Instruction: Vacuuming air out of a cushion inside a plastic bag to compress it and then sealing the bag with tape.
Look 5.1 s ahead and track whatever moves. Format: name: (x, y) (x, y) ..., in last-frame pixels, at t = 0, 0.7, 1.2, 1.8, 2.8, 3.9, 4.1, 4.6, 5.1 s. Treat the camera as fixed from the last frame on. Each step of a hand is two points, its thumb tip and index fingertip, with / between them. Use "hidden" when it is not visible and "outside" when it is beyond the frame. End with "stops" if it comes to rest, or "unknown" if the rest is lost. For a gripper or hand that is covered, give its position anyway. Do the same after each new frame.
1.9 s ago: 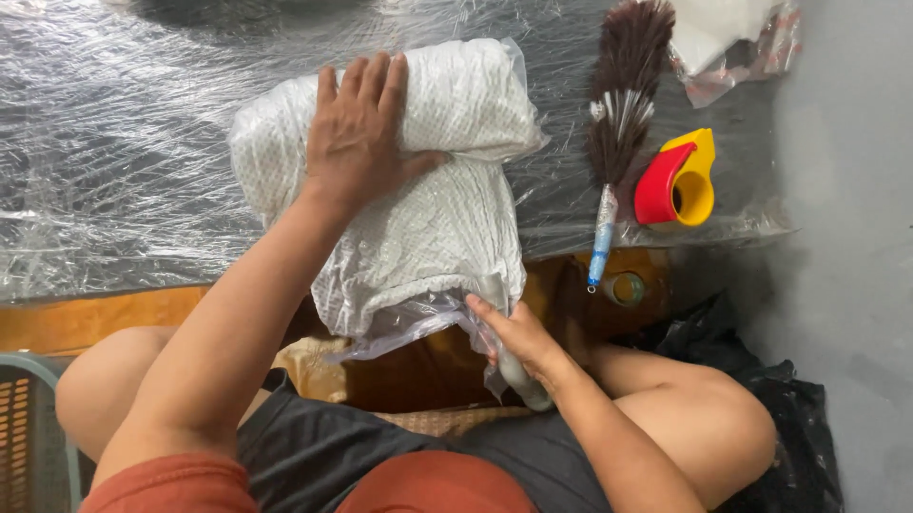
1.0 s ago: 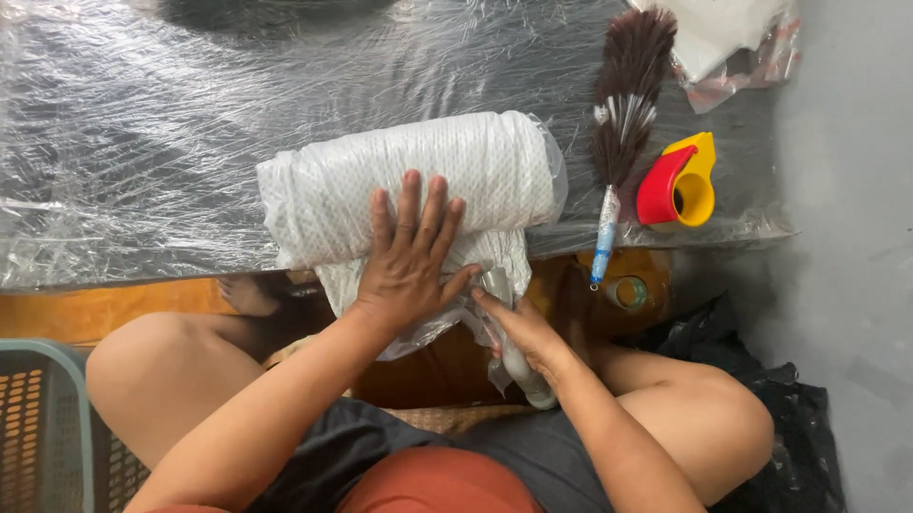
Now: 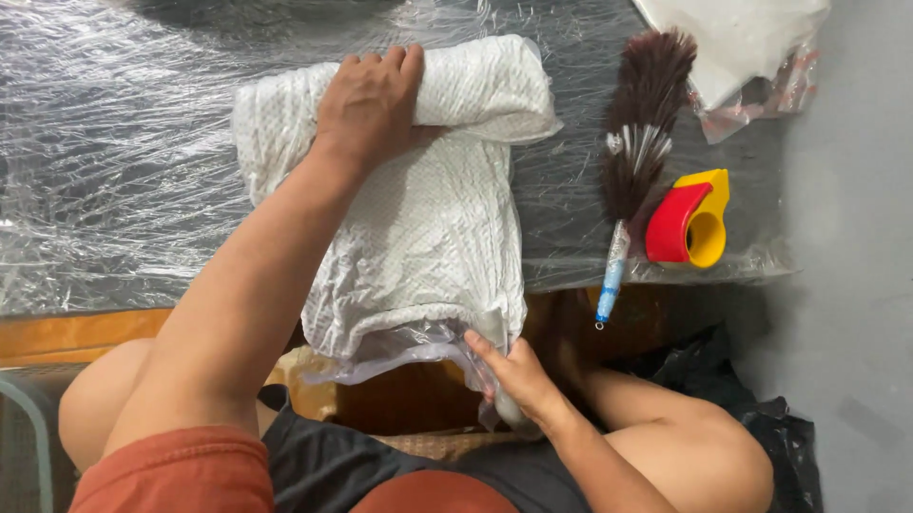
white cushion in clear plastic bag: (411, 192) (403, 189) (433, 146) (423, 142) (420, 143) (428, 115) (424, 113) (417, 111) (427, 112)
vacuum hose with grey nozzle: (506, 399) (514, 404) (510, 381) (506, 373) (475, 389) (470, 397) (471, 398) (471, 403) (403, 433)
left hand: (441, 134)/(405, 50) (370, 149)/(345, 38) unknown
right hand: (470, 339)/(476, 364) (471, 335)/(474, 359) (470, 305)/(470, 334) (469, 310)/(471, 335) (476, 290)/(456, 287) (478, 266)/(460, 263) (474, 271)/(460, 267) (473, 264)/(453, 262) (547, 208)/(536, 243)

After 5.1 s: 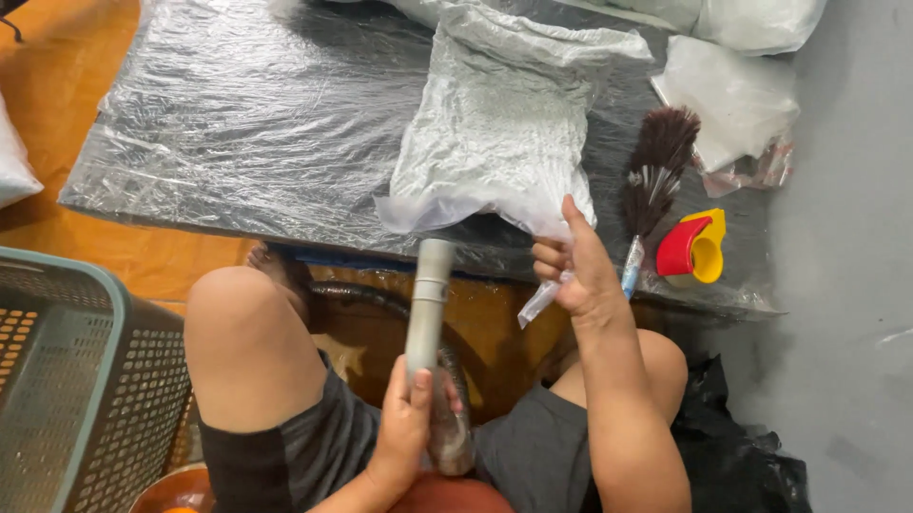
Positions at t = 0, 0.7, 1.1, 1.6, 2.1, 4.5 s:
white cushion in clear plastic bag: (502, 121) (514, 138) (502, 142) stops
vacuum hose with grey nozzle: (425, 346) (435, 344) (499, 330) (480, 302) (469, 314) (453, 287)
left hand: (430, 374)/(439, 364) (393, 307)/(402, 315) (478, 291)/(475, 306) (509, 266)/(508, 262) (507, 295)/(509, 305) (135, 484)/(110, 490)
right hand: (568, 203)/(555, 229) (548, 266)/(555, 279) (546, 267)/(560, 288) (546, 269)/(563, 298) (536, 276)/(554, 298) (543, 291)/(553, 305)

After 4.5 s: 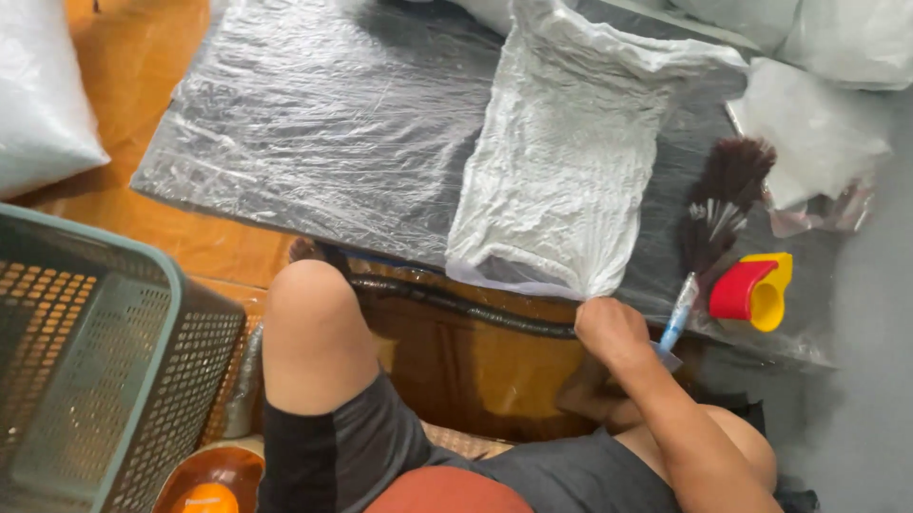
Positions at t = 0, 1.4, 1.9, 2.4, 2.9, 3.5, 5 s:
white cushion in clear plastic bag: (564, 154) (564, 132) (528, 150) (538, 130) (607, 151) (614, 153) (595, 182)
left hand: (161, 454)/(136, 457) (572, 143)/(533, 132) (450, 151)/(427, 160) (544, 111)/(501, 82) (598, 244)/(597, 193) (496, 189)/(499, 229) (567, 343)/(568, 346)
right hand: (589, 312)/(595, 326) (614, 296)/(606, 311) (523, 298)/(510, 311) (531, 299)/(529, 299) (567, 277)/(557, 282) (582, 281)/(602, 298) (576, 346)/(590, 339)

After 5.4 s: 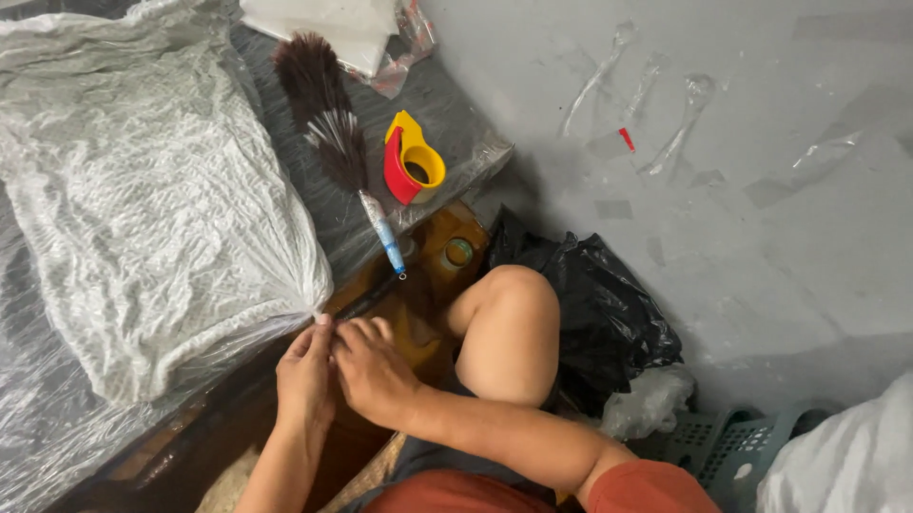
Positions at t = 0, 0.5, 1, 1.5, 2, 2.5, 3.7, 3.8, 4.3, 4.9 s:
white cushion in clear plastic bag: (154, 192) (150, 193) (152, 204) (187, 239) (176, 243) (183, 246) (170, 254) (167, 254) (176, 252) (187, 245)
strip of clear tape: (679, 128) (684, 128) (697, 120) (615, 164) (313, 339) (314, 340) (332, 328) (334, 329) (327, 335) (248, 397)
left hand: (317, 322)/(332, 323) (316, 327)/(331, 324) (318, 335)/(332, 329) (326, 335)/(348, 330) (308, 339)/(334, 341) (314, 338)/(341, 341) (306, 342)/(342, 339) (307, 343)/(341, 339) (308, 346)/(337, 332) (327, 346)/(341, 332)
right hand: (336, 366)/(330, 344) (625, 159)/(639, 150) (689, 138)/(686, 140) (627, 163)/(633, 166) (366, 317)/(378, 322) (362, 318)/(374, 320) (352, 324)/(347, 322) (349, 328)/(346, 325) (340, 337)/(350, 325) (301, 373)/(298, 357)

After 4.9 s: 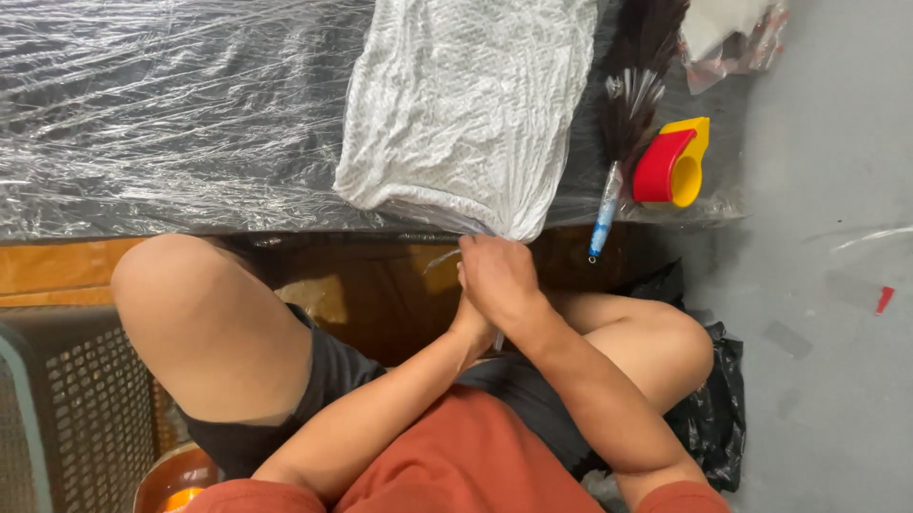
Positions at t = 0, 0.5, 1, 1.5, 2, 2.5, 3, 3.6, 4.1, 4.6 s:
white cushion in clear plastic bag: (471, 97) (471, 97) (466, 99) (473, 97) (469, 96) (465, 97) (467, 93) (467, 93) (476, 87) (510, 62)
strip of clear tape: (448, 256) (505, 251) (533, 257) (482, 247) (511, 247) (521, 255) (495, 249) (515, 244) (521, 248) (544, 234)
left hand: (497, 261)/(512, 259) (504, 263)/(515, 255) (507, 259)/(510, 260) (507, 257)/(511, 257) (506, 261)/(511, 248) (499, 259)/(504, 253) (493, 256)/(501, 260) (498, 261)/(508, 255) (511, 262)/(512, 253) (538, 241)/(540, 237)
right hand: (464, 264)/(470, 250) (503, 279)/(494, 255) (557, 249)/(546, 243) (488, 252)/(481, 260) (516, 274)/(536, 251) (541, 264)/(536, 253) (473, 244)/(465, 254) (522, 267)/(528, 244) (531, 256)/(528, 241) (541, 244)/(550, 229)

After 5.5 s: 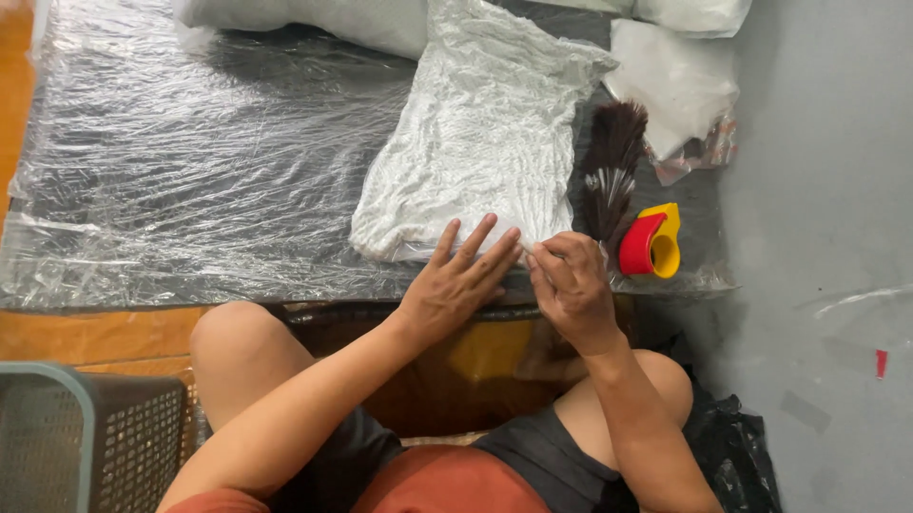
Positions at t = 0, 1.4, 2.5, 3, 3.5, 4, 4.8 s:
white cushion in clear plastic bag: (482, 140) (495, 107) (506, 100) (502, 104) (483, 163) (481, 169) (468, 162)
left hand: (499, 278)/(521, 244) (469, 261)/(474, 251) (449, 109)/(434, 114) (438, 207)/(464, 141) (448, 268)/(451, 214) (445, 269)/(439, 232) (474, 281)/(485, 201)
right hand: (528, 257)/(531, 247) (497, 210)/(536, 174) (495, 209)/(532, 180) (496, 214)/(530, 183) (517, 274)/(525, 222) (509, 237)/(511, 237) (490, 222)/(495, 228)

